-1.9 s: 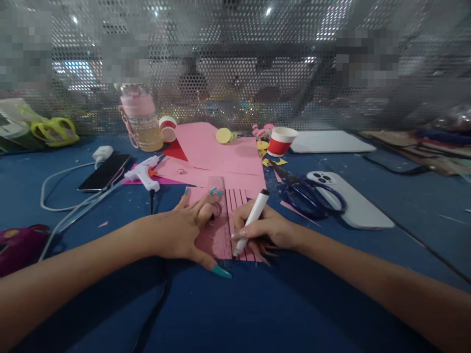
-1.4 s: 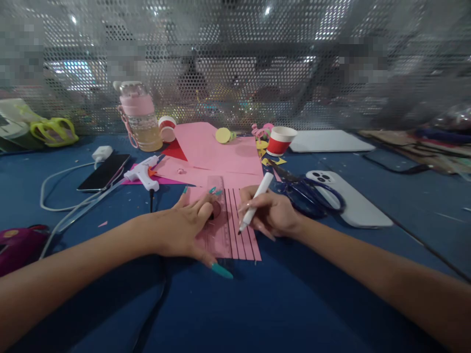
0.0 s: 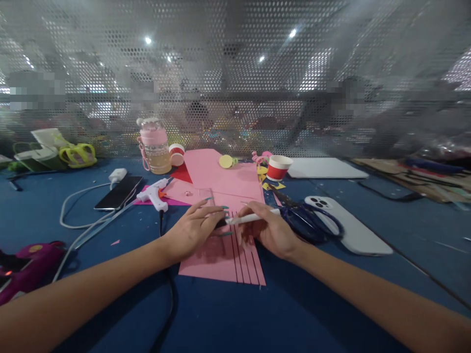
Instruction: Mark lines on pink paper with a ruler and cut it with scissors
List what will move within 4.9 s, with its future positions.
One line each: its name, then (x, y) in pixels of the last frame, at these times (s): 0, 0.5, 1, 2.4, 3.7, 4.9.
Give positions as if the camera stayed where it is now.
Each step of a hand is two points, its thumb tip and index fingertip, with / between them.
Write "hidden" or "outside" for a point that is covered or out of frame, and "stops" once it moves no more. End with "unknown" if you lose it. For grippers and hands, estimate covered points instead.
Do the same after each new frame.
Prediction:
pink paper with black lines: (222, 250) (222, 250) (222, 250) (219, 243) (201, 169) (155, 156)
white marker pen: (251, 218) (255, 279) (257, 263) (254, 198) stops
clear plastic ruler: (207, 199) (207, 199) (207, 199) (217, 193) (230, 202) (230, 202)
blue-handled scissors: (303, 218) (303, 218) (303, 218) (303, 218) (289, 209) (254, 236)
left hand: (223, 229)/(225, 217) (217, 270)/(216, 265) (223, 246)/(228, 239) (196, 217)/(209, 203) (198, 191)/(190, 178) (155, 183)/(133, 156)
right hand: (251, 207)/(242, 220) (255, 294)/(263, 322) (243, 275)/(252, 290) (230, 219)/(233, 220) (286, 212)/(286, 202) (243, 227)/(236, 238)

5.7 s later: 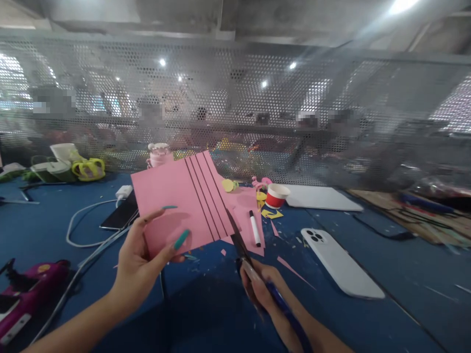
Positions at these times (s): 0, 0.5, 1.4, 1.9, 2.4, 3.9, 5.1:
pink paper with black lines: (182, 203) (180, 201) (181, 201) (181, 202) (177, 193) (185, 207) (217, 241)
blue-handled scissors: (255, 273) (257, 273) (257, 273) (256, 273) (263, 263) (267, 255) (287, 240)
left hand: (178, 238)/(164, 211) (179, 240)/(170, 215) (180, 243)/(172, 217) (181, 241)/(172, 216) (176, 229)/(168, 206) (180, 231)/(173, 196) (199, 263)/(205, 229)
right hand: (245, 274)/(236, 279) (248, 268)/(244, 286) (250, 269)/(246, 288) (251, 271)/(243, 287) (259, 260)/(247, 279) (263, 239)/(251, 267) (255, 241)/(259, 233)

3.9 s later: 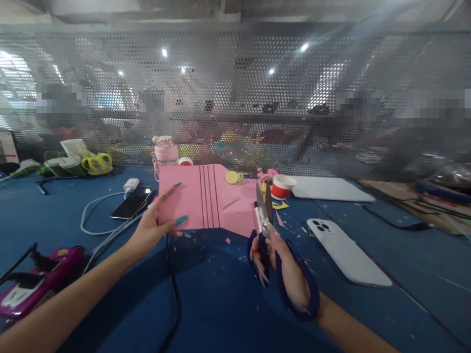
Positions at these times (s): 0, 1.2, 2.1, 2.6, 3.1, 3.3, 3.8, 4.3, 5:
pink paper with black lines: (189, 197) (220, 229) (204, 207) (183, 186) (181, 183) (185, 188) stops
blue-handled scissors: (269, 241) (290, 227) (281, 231) (271, 252) (264, 266) stops
left hand: (185, 219)/(178, 186) (204, 249)/(208, 218) (192, 230)/(189, 199) (180, 215)/(168, 180) (180, 218)/(165, 179) (182, 221)/(169, 184) stops
right hand: (266, 226)/(254, 253) (259, 228)/(262, 222) (253, 226)/(250, 229) (252, 235)/(248, 253) (238, 253)/(247, 272) (239, 252)/(243, 265) (237, 254)/(248, 271) stops

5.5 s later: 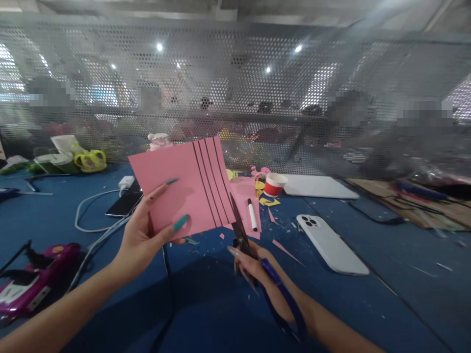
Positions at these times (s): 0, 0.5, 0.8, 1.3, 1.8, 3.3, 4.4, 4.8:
blue-handled scissors: (254, 257) (256, 259) (256, 256) (257, 246) (258, 245) (257, 244) (253, 256) (251, 262)
left hand: (180, 220)/(168, 184) (180, 222)/(166, 183) (179, 221)/(167, 184) (173, 213)/(165, 183) (172, 214)/(166, 185) (171, 207)/(165, 181) (171, 206)/(161, 177) (178, 217)/(163, 177)
right hand: (234, 247)/(238, 268) (233, 248)/(235, 265) (237, 245)/(236, 263) (248, 234)/(242, 255) stops

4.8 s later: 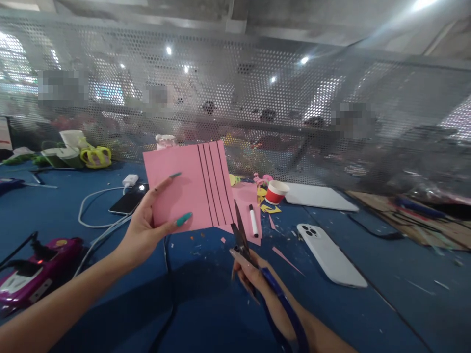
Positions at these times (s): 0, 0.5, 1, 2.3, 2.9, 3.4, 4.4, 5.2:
left hand: (185, 217)/(172, 177) (189, 221)/(177, 181) (188, 222)/(176, 182) (188, 223)/(176, 182) stops

